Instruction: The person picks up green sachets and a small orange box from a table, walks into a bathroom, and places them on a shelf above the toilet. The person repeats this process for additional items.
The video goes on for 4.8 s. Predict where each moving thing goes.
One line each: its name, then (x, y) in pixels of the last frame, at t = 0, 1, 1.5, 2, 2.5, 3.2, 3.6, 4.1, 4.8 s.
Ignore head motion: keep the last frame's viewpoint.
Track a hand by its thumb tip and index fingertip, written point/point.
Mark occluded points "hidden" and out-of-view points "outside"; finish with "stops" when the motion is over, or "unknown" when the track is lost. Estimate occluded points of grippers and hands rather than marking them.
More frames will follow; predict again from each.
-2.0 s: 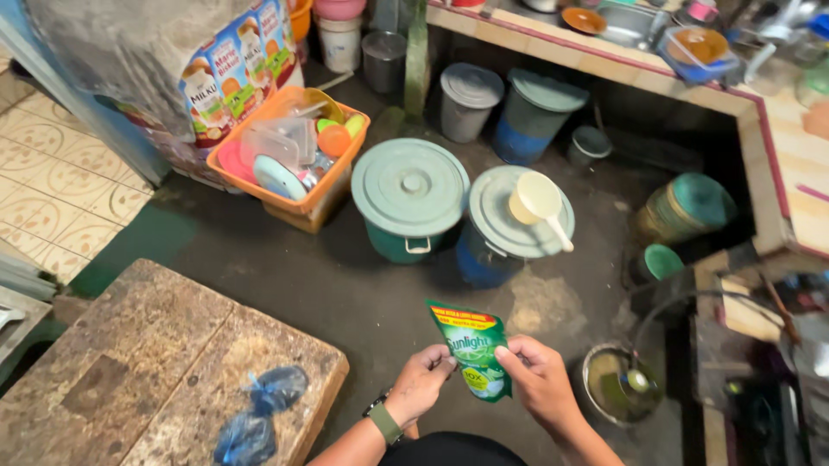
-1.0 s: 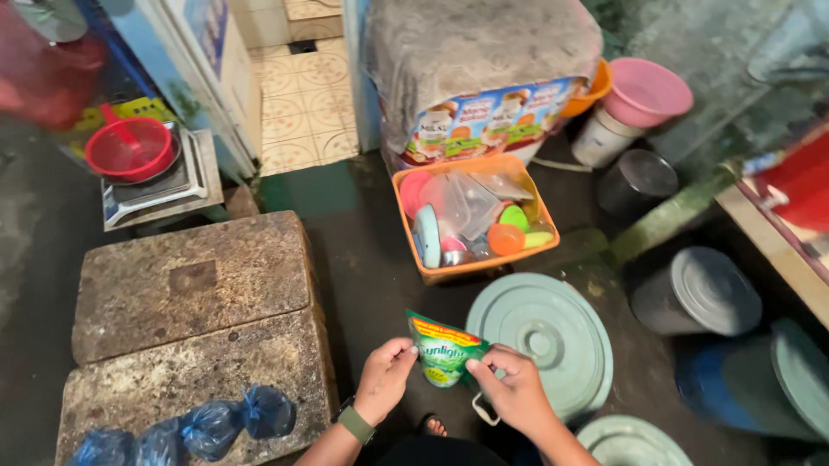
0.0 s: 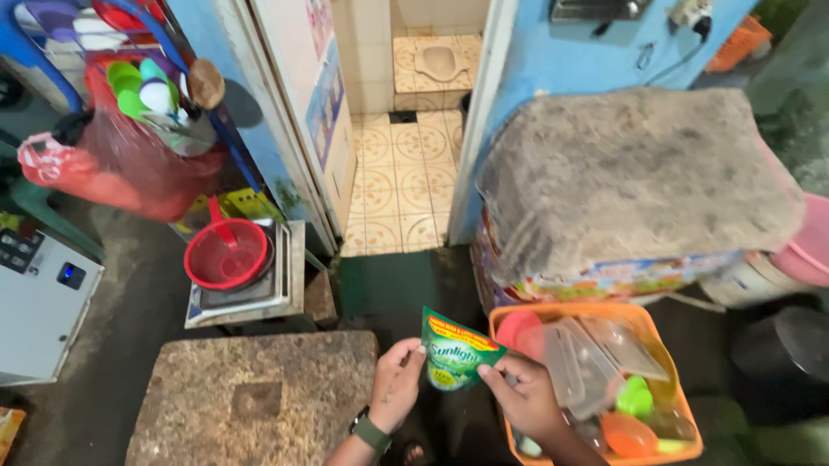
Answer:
green Sunlight dish soap pouch: (456, 352) (404, 138) (375, 67) (377, 27) outside outside outside outside outside
left hand: (422, 350)/(429, 347) (384, 123)/(391, 123) (355, 46)/(361, 47) (344, 32)/(345, 36) outside/(369, 3) outside outside outside outside
right hand: (483, 368)/(492, 381) (421, 101)/(418, 98) (382, 25)/(383, 28) outside outside outside outside outside outside

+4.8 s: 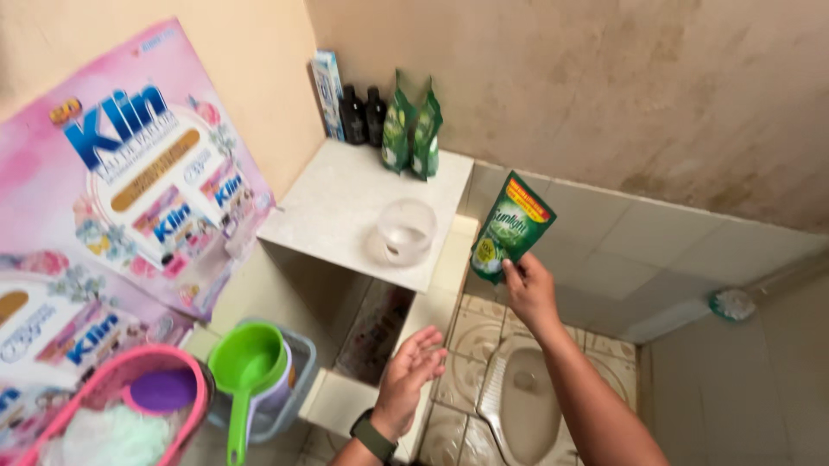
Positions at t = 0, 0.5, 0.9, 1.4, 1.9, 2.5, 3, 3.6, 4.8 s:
green Sunlight dish soap pouch: (510, 228) (473, 144) (462, 135) (459, 133) (445, 137) (445, 137) (445, 137) hidden hidden
left hand: (435, 354)/(434, 329) (402, 295)/(405, 272) (382, 301)/(385, 282) (382, 302)/(384, 285) (388, 319)/(397, 317) (380, 445)/(396, 444) outside outside unknown
right hand: (505, 260)/(504, 257) (463, 169)/(466, 168) (451, 157)/(457, 159) (450, 162)/(457, 166) (461, 250)/(463, 251) (432, 430)/(424, 427) outside outside unknown

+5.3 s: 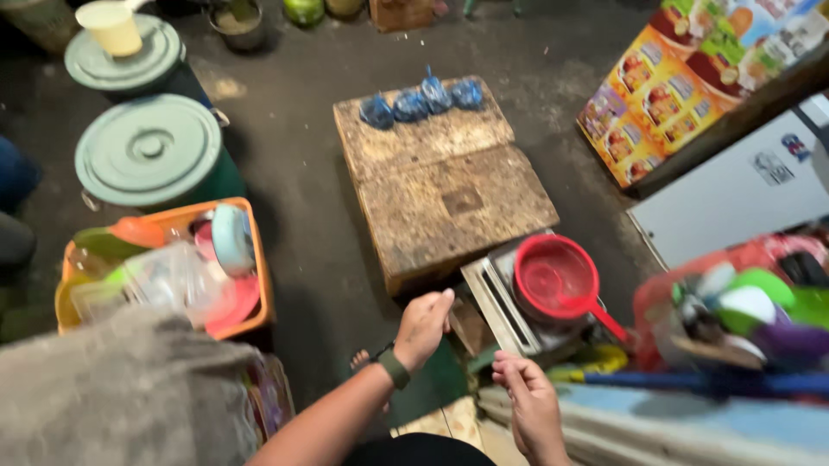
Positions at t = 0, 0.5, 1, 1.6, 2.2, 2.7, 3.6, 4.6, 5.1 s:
left hand: (448, 294)/(447, 322) (274, 196)/(288, 205) (213, 93)/(218, 90) outside outside outside outside outside outside
right hand: (511, 367)/(503, 364) (364, 205)/(372, 234) (289, 93)/(289, 87) outside outside outside outside outside outside

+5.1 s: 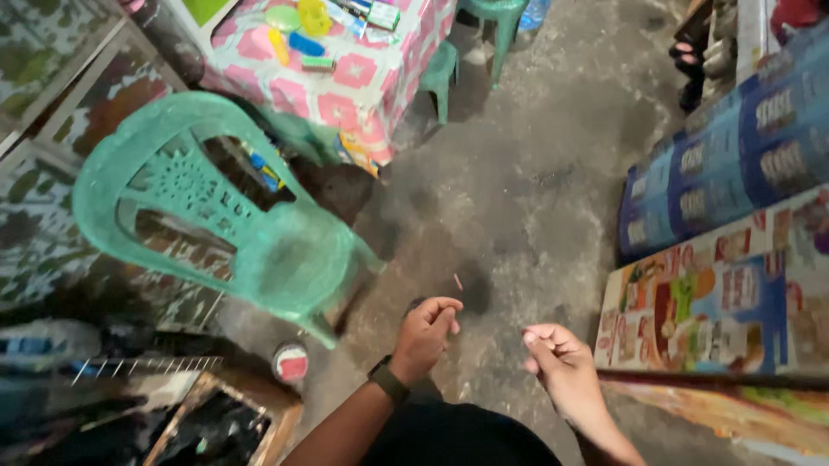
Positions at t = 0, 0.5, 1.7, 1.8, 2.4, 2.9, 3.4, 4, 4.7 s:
left hand: (449, 312)/(459, 313) (473, 138)/(474, 138) outside outside outside outside outside outside outside
right hand: (530, 339)/(526, 339) (532, 173)/(533, 162) outside outside outside outside outside outside outside

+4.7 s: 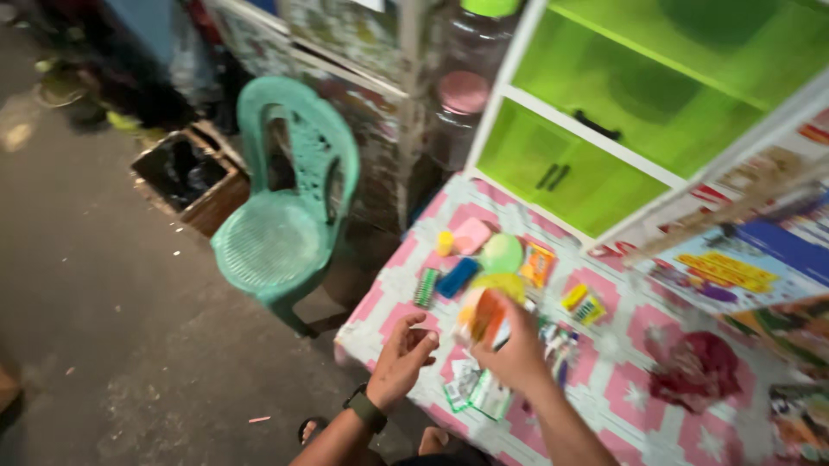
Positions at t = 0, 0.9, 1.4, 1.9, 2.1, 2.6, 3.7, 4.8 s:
orange papaya soap box: (483, 320) outside outside outside outside outside outside outside
left hand: (432, 338)/(426, 317) outside outside outside outside outside outside outside
right hand: (471, 344)/(497, 295) outside/(6, 445) outside outside outside outside outside outside

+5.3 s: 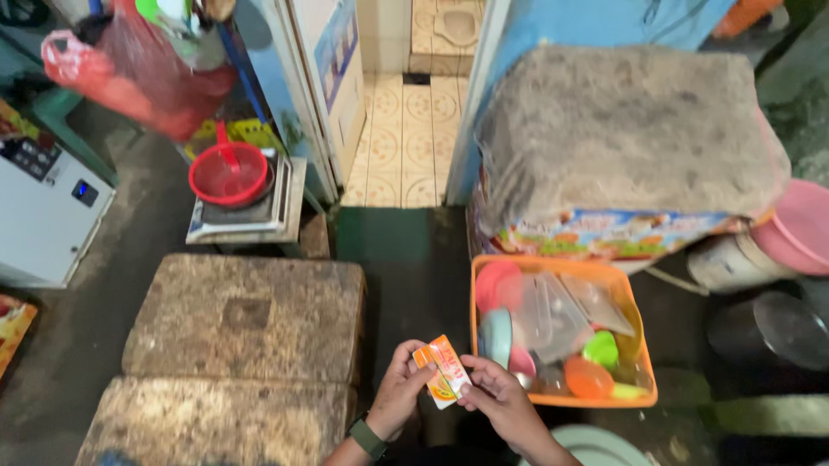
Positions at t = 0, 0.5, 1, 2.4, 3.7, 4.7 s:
orange papaya soap box: (443, 370) (417, 188) (407, 70) outside outside outside
left hand: (433, 362)/(430, 346) (417, 205)/(399, 176) (403, 73)/(394, 64) outside outside outside
right hand: (464, 388)/(460, 361) (429, 204)/(430, 190) (417, 75)/(417, 71) outside outside outside

